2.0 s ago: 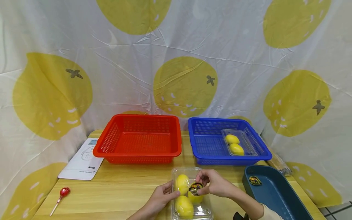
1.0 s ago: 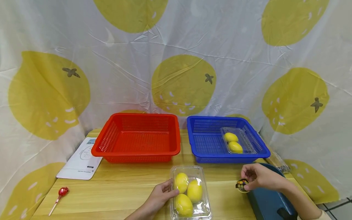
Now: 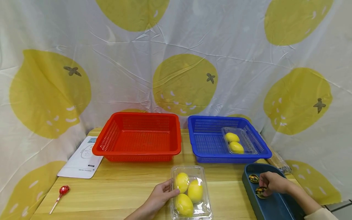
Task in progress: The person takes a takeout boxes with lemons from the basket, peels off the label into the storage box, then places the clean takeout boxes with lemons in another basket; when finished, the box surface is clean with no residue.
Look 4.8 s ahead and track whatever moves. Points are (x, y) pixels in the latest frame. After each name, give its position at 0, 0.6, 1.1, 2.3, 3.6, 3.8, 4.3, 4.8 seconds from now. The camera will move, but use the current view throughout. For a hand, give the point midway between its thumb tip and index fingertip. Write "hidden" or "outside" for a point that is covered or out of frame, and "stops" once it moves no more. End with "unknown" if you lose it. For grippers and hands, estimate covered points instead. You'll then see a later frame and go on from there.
left hand: (174, 186) (174, 185) (174, 185) (173, 185) (172, 186) (172, 185) (174, 186) (176, 176)
right hand: (261, 192) (258, 194) (258, 194) (238, 173) (199, 186) stops

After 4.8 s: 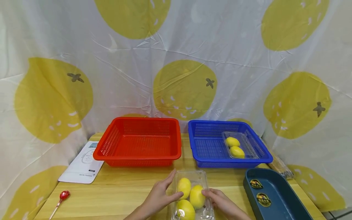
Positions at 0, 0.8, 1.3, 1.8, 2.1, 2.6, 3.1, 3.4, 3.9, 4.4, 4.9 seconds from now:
clear plastic box with three lemons: (192, 198) (192, 199) (192, 198) (192, 199) (194, 199) (197, 200) (206, 201) (213, 196) (220, 177) (220, 151) (217, 139)
left hand: (176, 181) (197, 151) stops
right hand: (198, 194) (199, 193) (199, 193) (199, 194) (199, 195) (203, 196) (213, 195) (221, 193) (232, 175) (225, 148) (226, 135)

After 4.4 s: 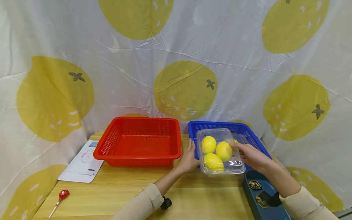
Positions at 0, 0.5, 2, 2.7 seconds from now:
clear plastic box with three lemons: (220, 152) (217, 140) (209, 146) (208, 148)
right hand: (225, 149) (226, 136) (212, 142) (214, 140)

